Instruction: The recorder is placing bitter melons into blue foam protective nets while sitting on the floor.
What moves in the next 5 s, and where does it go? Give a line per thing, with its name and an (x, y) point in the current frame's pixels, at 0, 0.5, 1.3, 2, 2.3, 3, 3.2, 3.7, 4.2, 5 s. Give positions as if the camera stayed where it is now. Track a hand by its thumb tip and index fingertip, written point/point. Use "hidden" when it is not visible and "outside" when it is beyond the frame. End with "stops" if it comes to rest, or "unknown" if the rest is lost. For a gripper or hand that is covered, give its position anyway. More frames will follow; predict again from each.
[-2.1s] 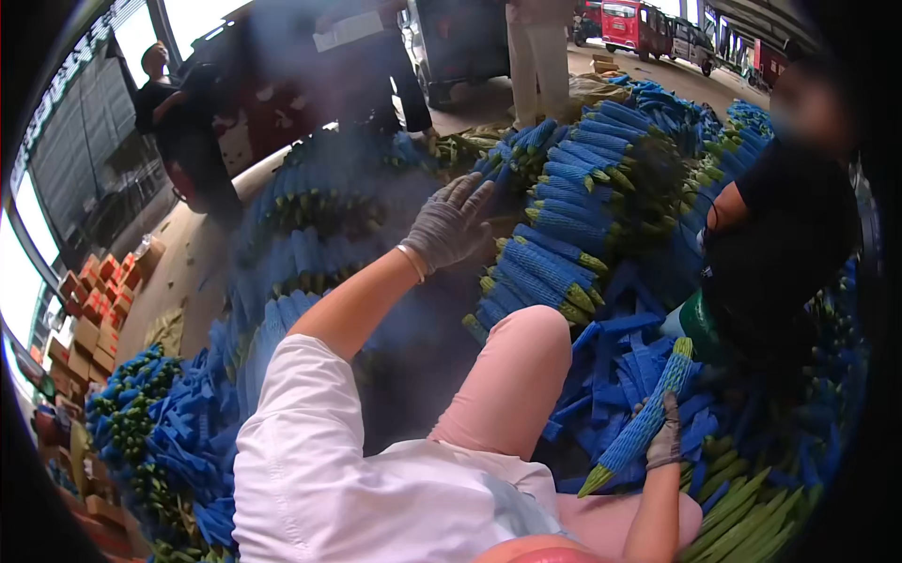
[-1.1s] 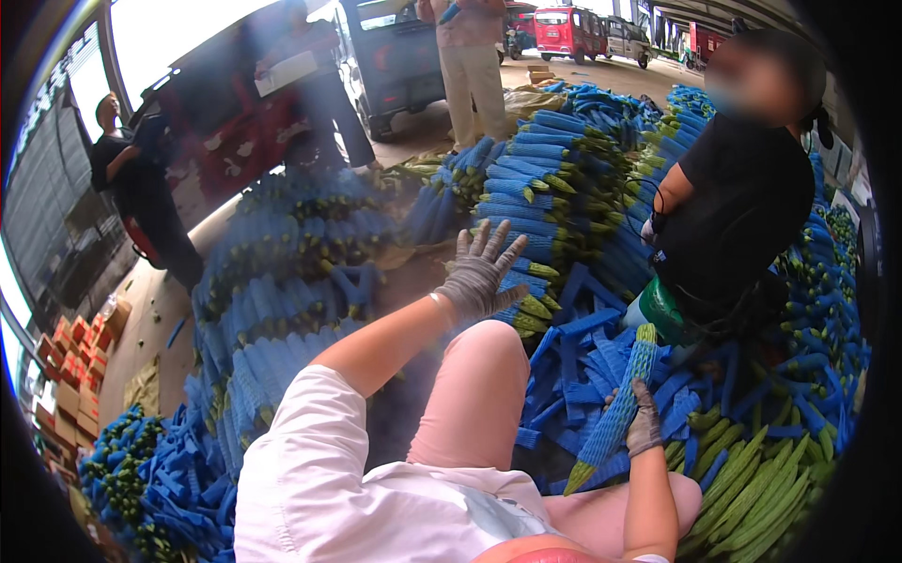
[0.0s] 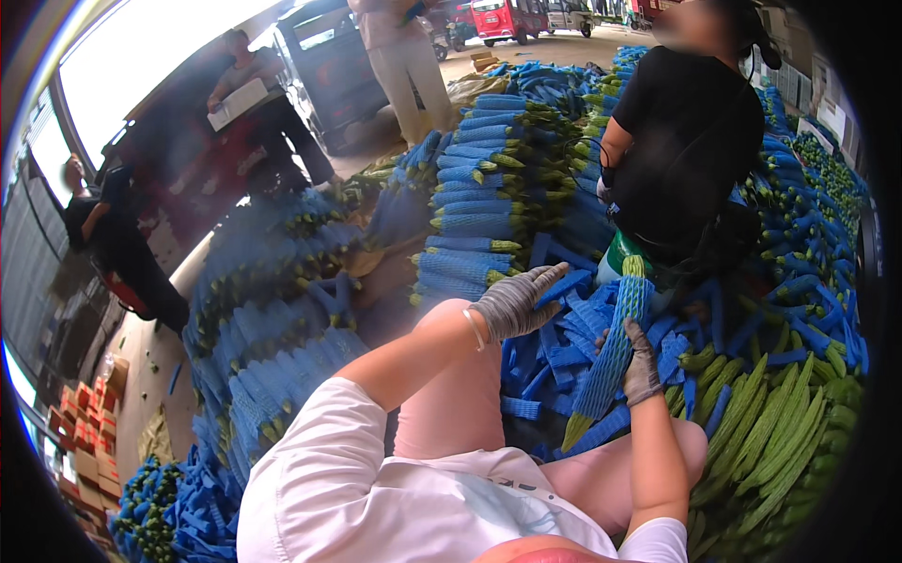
bitter melon in blue foam net: (613, 355) (615, 363) (614, 367) (617, 365) (617, 362) (617, 355) (615, 356) (589, 336) (602, 347) (586, 338)
left hand: (551, 306)/(561, 263) (630, 289)/(646, 251) (673, 228)/(678, 186) (690, 327)/(717, 282) (686, 351)/(719, 306) (592, 293)/(589, 271) (600, 308)/(597, 305) (607, 321)/(607, 316) (598, 304)/(606, 316) (597, 299)/(611, 324)
right hand: (632, 319)/(614, 330) (634, 331)/(621, 339) (625, 343)/(611, 354) (634, 333)/(623, 337) (643, 335)/(634, 336) (631, 328)/(622, 334) (632, 329)/(621, 335) (636, 321)/(609, 318) (616, 330)/(612, 321) (629, 321)/(612, 309)

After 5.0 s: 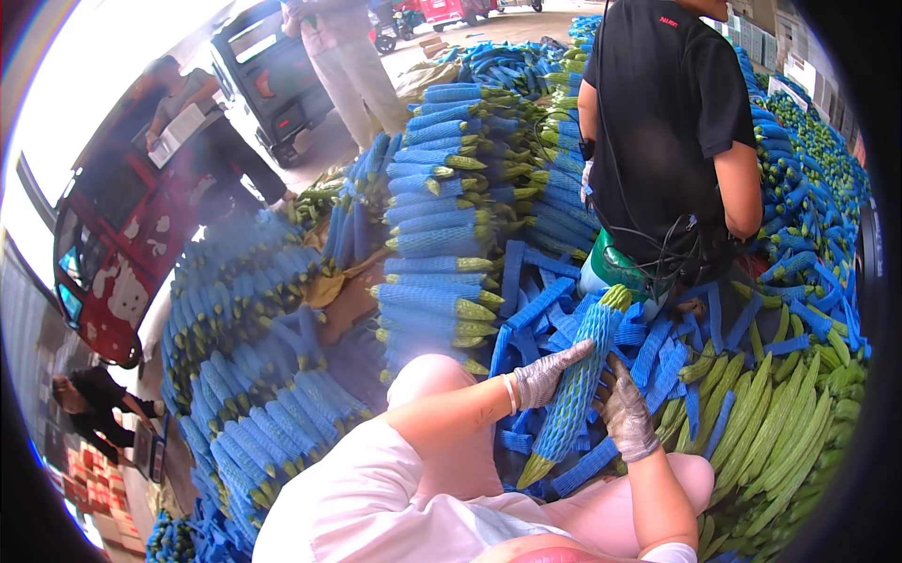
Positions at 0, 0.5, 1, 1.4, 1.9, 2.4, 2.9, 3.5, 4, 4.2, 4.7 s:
bitter melon in blue foam net: (576, 386) (606, 398) (580, 388) (608, 395) (584, 373) (612, 383) (618, 358) (599, 354) (608, 358) (593, 364) (491, 307)
left hand: (588, 343)/(605, 362) (592, 348)/(610, 367) (589, 344)/(603, 366) (583, 334)/(606, 360) (587, 337)/(606, 358) (605, 345)/(621, 358) (608, 341)/(594, 342) (616, 334)/(616, 333) (618, 347)/(614, 340) (603, 333)/(614, 332) (465, 263)/(504, 268)
right hand: (628, 378)/(605, 350) (616, 376)/(601, 368) (634, 375)/(611, 355) (621, 373)/(614, 360) (644, 360)/(618, 340) (615, 375)/(611, 360) (627, 355)/(606, 360) (618, 371)/(619, 345) (617, 368)/(618, 346) (626, 367)/(614, 336) (661, 342)/(645, 325)

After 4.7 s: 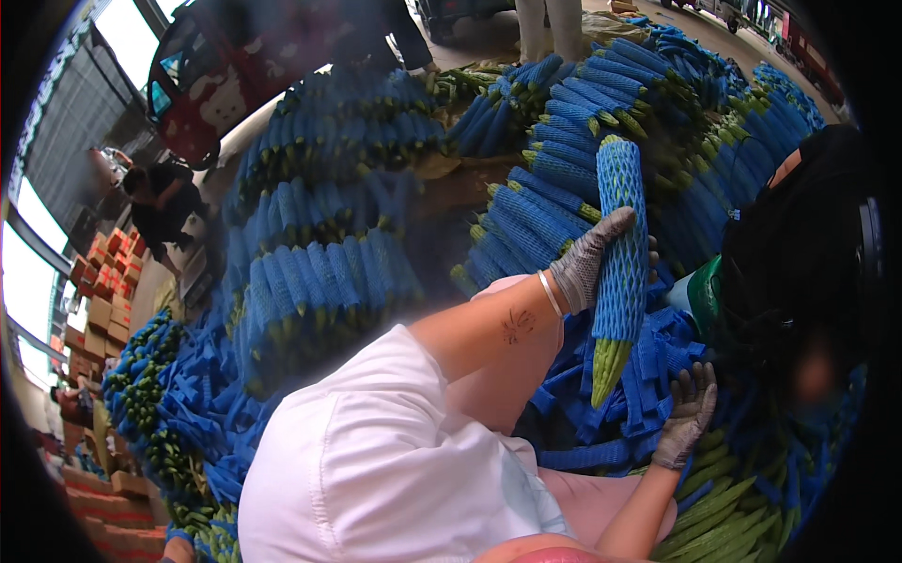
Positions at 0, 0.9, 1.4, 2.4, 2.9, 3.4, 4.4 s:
bitter melon in blue foam net: (622, 262) (544, 251) stops
left hand: (626, 209)/(647, 234) (529, 191)/(562, 219) (537, 195)/(563, 222) unknown
right hand: (716, 389)/(710, 365) (682, 386)/(681, 375) (672, 386)/(671, 375) (662, 383)/(662, 374) (655, 383)/(658, 374) (649, 384)/(652, 374) (640, 386)/(642, 376)

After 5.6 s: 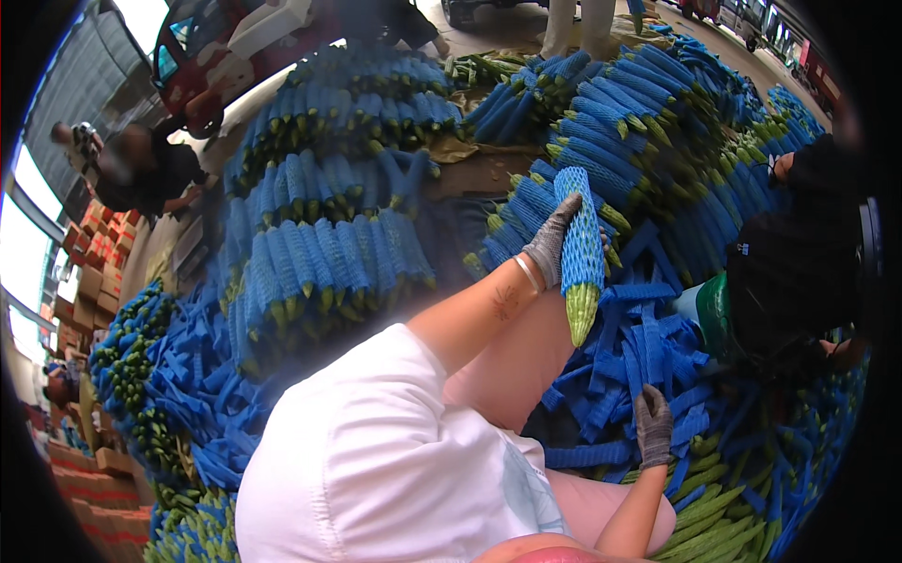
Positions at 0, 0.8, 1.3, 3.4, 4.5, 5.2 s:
right hand: (637, 400)/(642, 388) (635, 402)/(640, 390) (636, 404)/(640, 393) (630, 406)/(636, 394) (623, 404)/(632, 392) (620, 408)/(630, 396)

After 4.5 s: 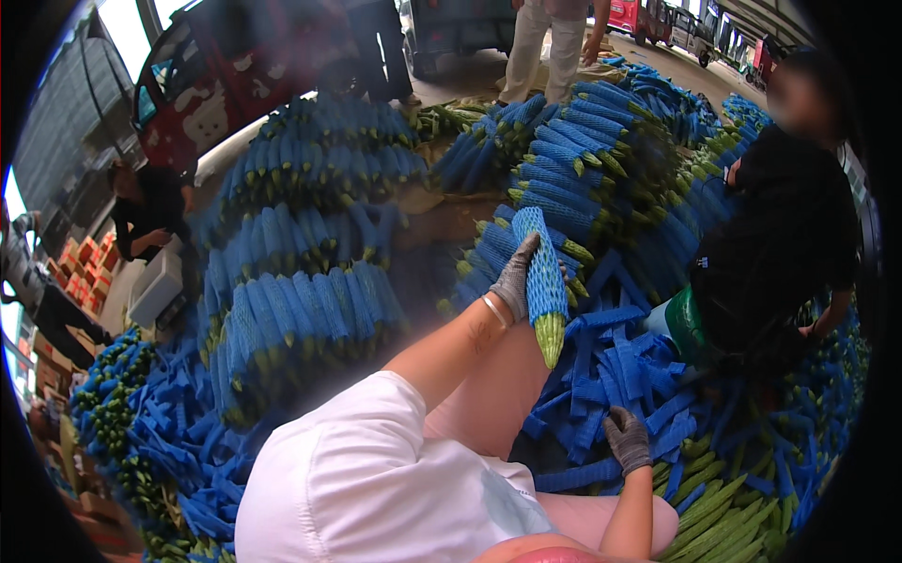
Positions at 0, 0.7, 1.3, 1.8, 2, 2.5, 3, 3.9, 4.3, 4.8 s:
bitter melon in blue foam net: (543, 281) (543, 283) (539, 283) (526, 271) stops
left hand: (536, 233)/(560, 260) (538, 234)/(558, 261) (542, 232)/(556, 256) (531, 225)/(546, 243) stops
right hand: (606, 422)/(613, 410) (603, 426)/(611, 414) (591, 418)/(600, 407) (590, 415)/(598, 403) stops

